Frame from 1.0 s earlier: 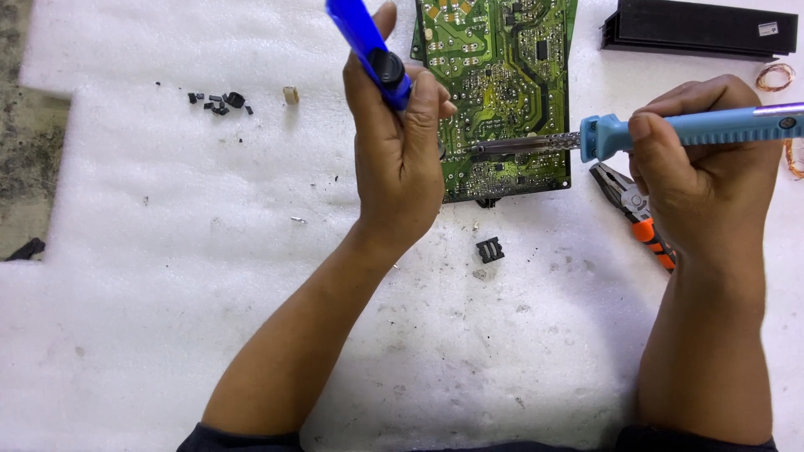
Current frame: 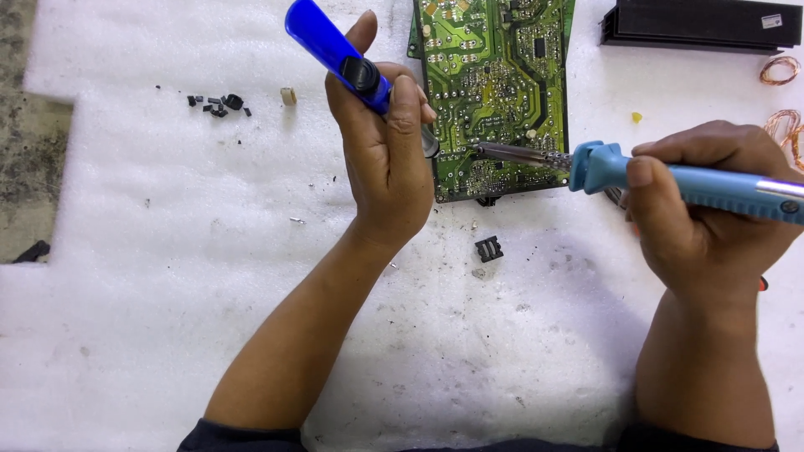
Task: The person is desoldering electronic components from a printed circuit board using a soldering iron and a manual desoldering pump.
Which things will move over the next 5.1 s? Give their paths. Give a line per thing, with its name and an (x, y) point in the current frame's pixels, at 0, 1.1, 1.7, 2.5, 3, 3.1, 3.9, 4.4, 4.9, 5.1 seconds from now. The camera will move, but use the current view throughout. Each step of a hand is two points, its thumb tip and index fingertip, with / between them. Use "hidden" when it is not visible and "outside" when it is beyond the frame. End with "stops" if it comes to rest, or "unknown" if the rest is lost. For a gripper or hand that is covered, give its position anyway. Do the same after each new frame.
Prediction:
blue desoldering pump: (373, 90) (346, 80) (355, 84) (378, 95) (386, 95) (391, 96) (333, 104) (340, 89) (372, 95) (382, 99)
light blue soldering iron: (641, 176) (617, 187) (628, 165) (633, 158) (638, 153) (654, 151) (649, 161) (640, 165) (629, 180) (614, 199)
left hand: (403, 87)/(374, 28) (371, 67)/(349, 27) (384, 77)/(360, 30) (407, 93)/(379, 37) (415, 96)/(387, 37) (419, 96)/(394, 39) (243, 57)/(371, 138) (330, 69)/(352, 43) (386, 98)/(391, 57) (405, 103)/(404, 62)
right hand: (632, 156)/(660, 153) (608, 154)/(644, 175) (638, 128)/(639, 124) (644, 121)/(655, 138) (648, 116)/(665, 137) (673, 121)/(681, 136) (661, 121)/(676, 145) (647, 130)/(666, 143) (621, 146)/(648, 153) (597, 157)/(620, 176)

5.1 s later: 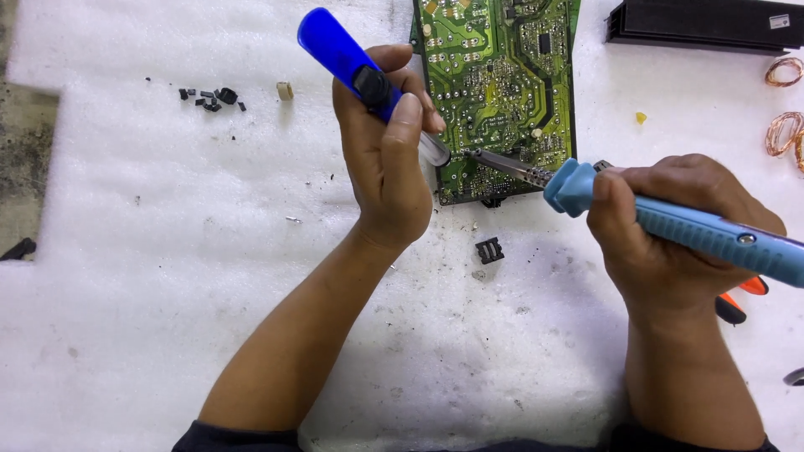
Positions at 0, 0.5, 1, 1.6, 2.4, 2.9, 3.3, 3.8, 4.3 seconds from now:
blue desoldering pump: (382, 98) (392, 104) (376, 95) (389, 85) (325, 107) (364, 67) (429, 91) (533, 92) (401, 87)
light blue soldering iron: (618, 205) (620, 198) (631, 168) (657, 132) (667, 151) (703, 124) outside outside outside
long green circuit board: (499, 88) (499, 88) (499, 88) (499, 88) (499, 88) (499, 88) (514, 80) (684, 27) (509, 61)
left hand: (406, 103)/(406, 60) (422, 110)/(416, 65) (409, 99)/(391, 48) (415, 87)/(404, 38) (229, 51)/(362, 134) (398, 25)/(395, 51) (465, 90)/(438, 110) (579, 63)/(570, 85) (446, 63)/(439, 70)
right hand: (602, 161)/(625, 181) (613, 152)/(633, 182) (646, 120)/(650, 152) (688, 86)/(674, 117) (708, 106)/(698, 132) (752, 96)/(728, 114) outside unknown

